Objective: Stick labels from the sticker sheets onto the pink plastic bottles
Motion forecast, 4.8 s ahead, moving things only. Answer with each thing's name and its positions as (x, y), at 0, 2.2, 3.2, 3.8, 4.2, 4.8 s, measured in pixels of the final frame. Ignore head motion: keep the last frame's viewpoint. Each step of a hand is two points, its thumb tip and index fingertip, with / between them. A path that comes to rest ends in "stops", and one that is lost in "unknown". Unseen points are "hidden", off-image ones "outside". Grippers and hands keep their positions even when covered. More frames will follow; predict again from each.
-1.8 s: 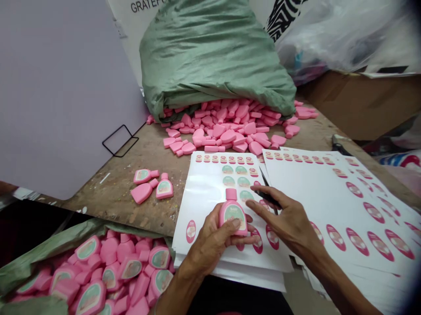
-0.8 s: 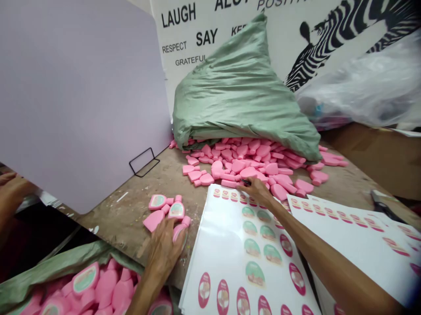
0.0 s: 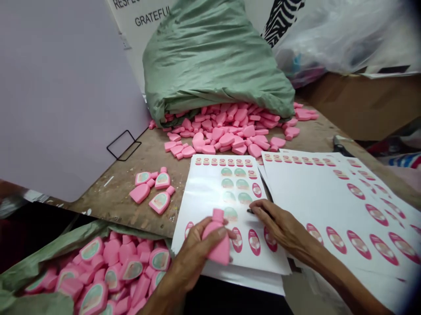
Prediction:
black tweezers: (254, 211) (235, 216) (197, 147) (242, 179) (262, 196) (262, 201)
pink plastic bottle: (217, 238) (213, 219) (165, 202) (164, 206) stops
pink plastic bottle: hidden hidden hidden (208, 202) (238, 203) (238, 203)
green label sticker: (230, 214) (214, 223) (165, 202) (164, 206) stops
left hand: (224, 230)/(229, 229) (210, 212)/(217, 208) (164, 200)/(156, 185) (213, 197)/(216, 197) (246, 197)/(244, 200) (244, 196)/(243, 200)
right hand: (253, 212)/(249, 212) (222, 216)/(220, 213) (196, 146)/(198, 143) (240, 179)/(242, 184) (257, 195)/(257, 196) (255, 198)/(255, 200)

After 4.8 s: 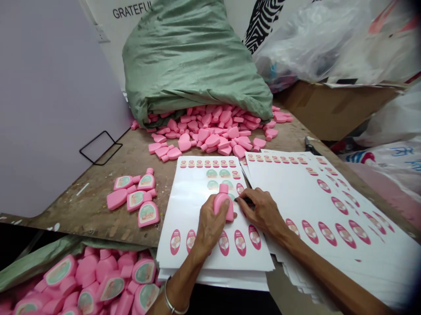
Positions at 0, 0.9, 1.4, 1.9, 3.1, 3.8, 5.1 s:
black tweezers: (246, 200) (247, 196) (246, 198) (244, 198) (238, 201) (237, 190) (236, 174)
pink plastic bottle: (224, 204) (223, 203) (219, 202) (216, 201) hidden (215, 203) (155, 191)
green label sticker: hidden (233, 197) (230, 198) (220, 197) (215, 203) (213, 205) hidden
left hand: (229, 197)/(228, 201) (227, 196)/(227, 200) (219, 194)/(223, 198) (198, 192)/(216, 191) unknown
right hand: (240, 198)/(240, 200) (240, 196)/(243, 194) (236, 198)/(242, 197) (228, 195)/(230, 190) (222, 200)/(222, 196) (225, 197)/(233, 182) (220, 178)/(228, 169)

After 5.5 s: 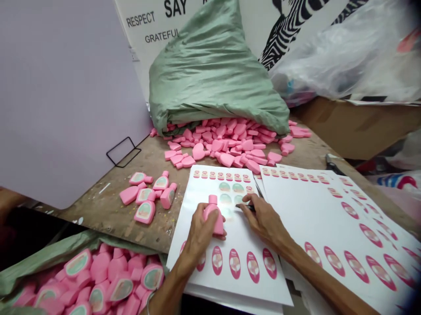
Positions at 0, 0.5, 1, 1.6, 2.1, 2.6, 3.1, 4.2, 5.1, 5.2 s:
black tweezers: (247, 204) (242, 210) (239, 211) (248, 211) (238, 216) (237, 214) (276, 245) (208, 170) (221, 198) (244, 190)
pink plastic bottle: (214, 217) (216, 219) (215, 218) (210, 216) (212, 216) (211, 218) (256, 280) (165, 215) (156, 215) (156, 215)
green label sticker: (228, 213) (228, 213) (226, 213) (224, 215) (212, 218) (212, 220) (266, 311) (167, 215) (155, 215) (155, 215)
left hand: (219, 206)/(217, 208) (218, 210)/(219, 210) (216, 210)/(219, 210) (196, 204)/(215, 209) (197, 203)/(218, 206) (217, 220)/(219, 209) outside/(281, 278) (168, 218)/(165, 205) (205, 198)/(209, 194) (216, 201)/(217, 200)
right hand: (242, 204)/(244, 202) (235, 209)/(238, 210) (233, 211)/(238, 210) (233, 208)/(233, 207) (220, 213)/(220, 210) (221, 213)/(223, 205) (249, 247)/(246, 223) (204, 173)/(203, 170) (213, 192)/(217, 200) (232, 192)/(232, 196)

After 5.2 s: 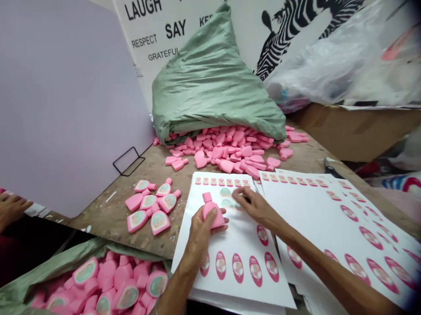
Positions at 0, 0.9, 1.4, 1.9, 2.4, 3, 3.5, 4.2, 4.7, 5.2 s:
black tweezers: (243, 196) (259, 203) (255, 204) (270, 200) (260, 212) (254, 214) (246, 210) (239, 171) (232, 199) (239, 205)
pink plastic bottle: (212, 212) (233, 207) (232, 210) (231, 209) (232, 212) (230, 212) (229, 215) (179, 218) (170, 221) (170, 221)
pink plastic bottle: hidden hidden hidden hidden hidden hidden hidden hidden (215, 192) (215, 218)
green label sticker: hidden (245, 205) (243, 206) (249, 196) (236, 213) (232, 215) (230, 216) hidden hidden hidden
left hand: (217, 206)/(219, 206) (241, 199)/(238, 201) (239, 204)/(237, 204) (237, 202)/(236, 204) (220, 199)/(239, 203) (218, 199)/(238, 205) (238, 218)/(237, 208) (186, 220)/(185, 212) (204, 209)/(202, 200) (222, 209)/(218, 211)
right hand: (233, 197)/(233, 202) (252, 201)/(253, 203) (248, 203)/(251, 205) (255, 196)/(260, 200) (244, 208)/(240, 205) (240, 211)/(237, 207) (237, 210)/(239, 203) (230, 177)/(235, 169) (217, 198)/(220, 193) (236, 202)/(237, 203)

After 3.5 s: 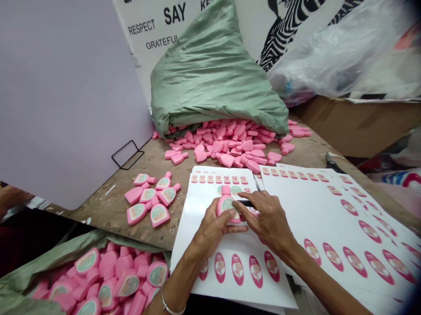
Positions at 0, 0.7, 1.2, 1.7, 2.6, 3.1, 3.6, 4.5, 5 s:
black tweezers: (245, 203) (239, 165) (231, 192) (238, 198) (239, 196) (250, 193) (233, 211) (238, 196) (244, 183)
pink plastic bottle: (228, 207) (178, 211) (170, 214) stops
pink plastic bottle: hidden hidden (214, 185) (213, 211) (212, 208) (212, 208) (213, 211) (211, 213) (194, 223)
green label sticker: (224, 200) (224, 200) (224, 200) (224, 200) (223, 200) (228, 191) (212, 215) (208, 216) (192, 226)
left hand: (237, 210)/(236, 201) (184, 212)/(183, 205) (203, 202)/(201, 193) (221, 202)/(217, 204) (217, 199)/(217, 202) (206, 196)/(215, 201) (201, 197)/(219, 198) (221, 215)/(221, 206) (199, 220)/(200, 214)
right hand: (236, 203)/(238, 196) (230, 170)/(235, 163) (216, 191)/(220, 186) (235, 195)/(237, 196) (232, 197)/(235, 198) (235, 191)/(239, 196) (222, 210)/(220, 206) (229, 204)/(235, 190) (233, 187)/(236, 177)

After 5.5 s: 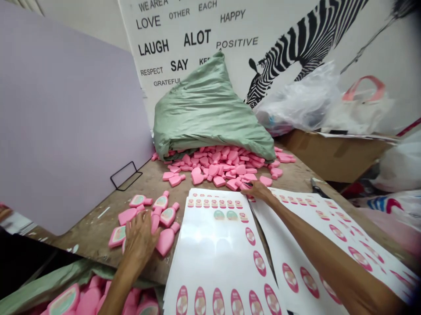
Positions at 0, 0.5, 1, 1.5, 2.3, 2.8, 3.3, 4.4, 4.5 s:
black tweezers: (240, 217) (241, 230) (245, 210) (245, 212) (245, 212) (253, 222) (253, 224) (239, 181) (242, 182)
pink plastic bottle: hidden (227, 225) (225, 221) (224, 220) (224, 221) (229, 220) (229, 221) (172, 213) (179, 219)
left hand: (155, 222)/(153, 212) (234, 221)/(236, 222) (231, 210)/(227, 214) (228, 209)/(225, 212) (228, 209)/(224, 212) (218, 205)/(233, 211) (222, 207)/(235, 213) (177, 217)/(175, 204) (187, 214)/(188, 204)

